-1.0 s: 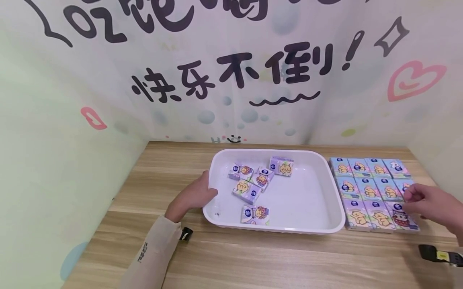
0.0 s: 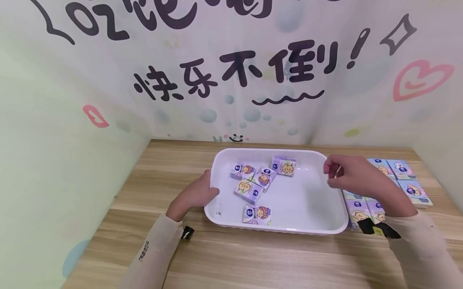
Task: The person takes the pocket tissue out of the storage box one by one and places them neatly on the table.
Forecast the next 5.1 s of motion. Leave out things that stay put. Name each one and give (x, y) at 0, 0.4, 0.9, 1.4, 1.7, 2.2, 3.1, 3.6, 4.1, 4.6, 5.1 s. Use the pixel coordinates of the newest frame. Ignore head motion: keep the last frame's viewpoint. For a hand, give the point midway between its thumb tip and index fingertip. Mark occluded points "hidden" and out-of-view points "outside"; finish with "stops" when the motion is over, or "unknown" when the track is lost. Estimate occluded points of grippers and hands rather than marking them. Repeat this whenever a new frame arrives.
purple tissue pack with bear in basket: (257, 214) (257, 214) (257, 214) (256, 214) (256, 214) (263, 211) (282, 197) (296, 196) (309, 194) (334, 192) (361, 192)
right hand: (324, 179) (288, 186) (264, 208) (260, 213) (259, 213) (261, 208) (281, 194) (295, 191) (309, 188) (334, 187) (363, 185)

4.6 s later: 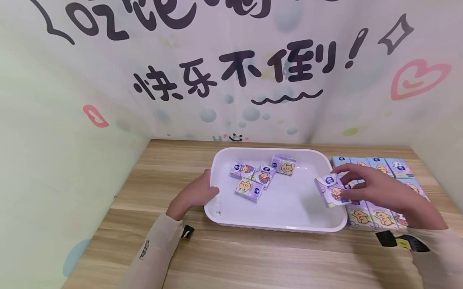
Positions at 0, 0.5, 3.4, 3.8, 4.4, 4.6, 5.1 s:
purple tissue pack with bear in basket: (333, 190) (360, 191) (429, 217) stops
right hand: (333, 185) (362, 183) unknown

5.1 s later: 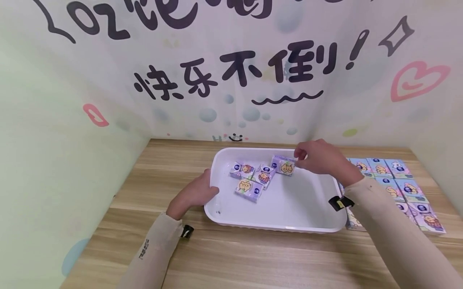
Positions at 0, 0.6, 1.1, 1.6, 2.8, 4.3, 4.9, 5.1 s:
purple tissue pack with yellow puppy: (283, 165) (282, 166) (284, 168) (288, 173) (304, 172) (352, 210) (370, 239) (369, 245)
right hand: (294, 163) (282, 167) (283, 166) (286, 168) (306, 167) (356, 201) (372, 227) (371, 234)

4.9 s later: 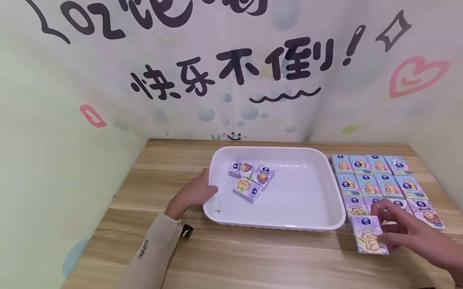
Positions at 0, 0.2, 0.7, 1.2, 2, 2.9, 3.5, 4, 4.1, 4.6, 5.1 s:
purple tissue pack with yellow puppy: (369, 235) (369, 242) (371, 247) (370, 244) (369, 244) (367, 243) (355, 248) stops
right hand: (371, 223) (371, 230) (370, 239) (369, 237) (369, 237) (368, 235) (366, 225) (339, 198) (332, 193) (299, 178) (278, 171)

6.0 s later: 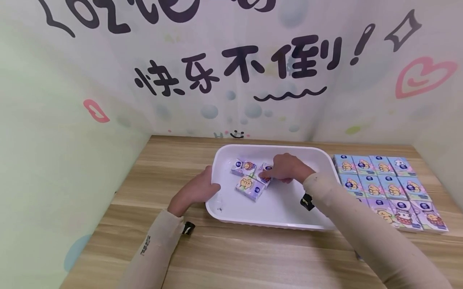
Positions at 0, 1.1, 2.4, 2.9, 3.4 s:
purple tissue pack with bear in basket: (265, 173) (272, 173) (295, 176) (308, 178) (318, 181)
right hand: (267, 176) (270, 170) (295, 169) (308, 171) (321, 175)

